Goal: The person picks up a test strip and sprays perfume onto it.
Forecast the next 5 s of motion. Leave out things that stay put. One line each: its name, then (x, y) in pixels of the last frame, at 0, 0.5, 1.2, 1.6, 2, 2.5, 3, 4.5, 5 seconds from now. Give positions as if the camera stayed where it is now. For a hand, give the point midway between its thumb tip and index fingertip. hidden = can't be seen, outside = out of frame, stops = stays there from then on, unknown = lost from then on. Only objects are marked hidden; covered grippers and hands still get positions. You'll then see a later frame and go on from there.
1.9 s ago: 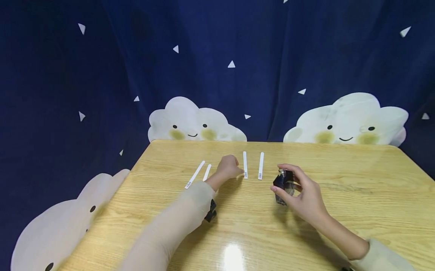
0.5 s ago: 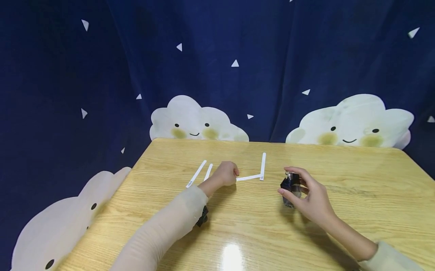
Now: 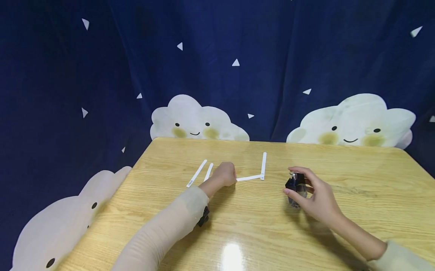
dark glass perfume bottle: (296, 190) (299, 185) (299, 170) (288, 169) (283, 169) (281, 170) (284, 171) stops
white paper test strip: (249, 178) (246, 176) (236, 166) (240, 166) (241, 166) (244, 167) (242, 167) (224, 180) (225, 180)
left hand: (237, 182) (236, 183) (232, 175) (236, 175) (237, 177) (241, 178) (239, 178) (228, 185) (227, 185)
right hand: (289, 180) (291, 175) (291, 161) (281, 159) (276, 160) (275, 161) (276, 162) stops

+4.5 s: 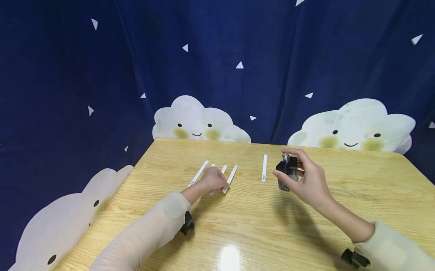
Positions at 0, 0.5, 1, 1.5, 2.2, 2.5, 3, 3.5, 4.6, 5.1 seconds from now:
dark glass perfume bottle: (287, 172) (289, 173) (291, 175) (294, 175) (295, 174) (294, 174) (296, 175) (298, 176) (297, 182) (297, 182)
white paper test strip: (230, 178) (231, 179) (236, 169) stops
white paper test strip: (264, 168) (264, 168) (264, 168) (264, 168) (264, 168) (263, 166) (257, 169) (269, 175) (260, 175) (250, 174)
left hand: (229, 186) (229, 185) (231, 181) (251, 176) (264, 169) (260, 170) (252, 177) (254, 175) (255, 183) (247, 183)
right hand: (281, 162) (282, 163) (284, 165) (287, 165) (288, 165) (288, 165) (290, 167) (292, 167) (290, 173) (289, 172)

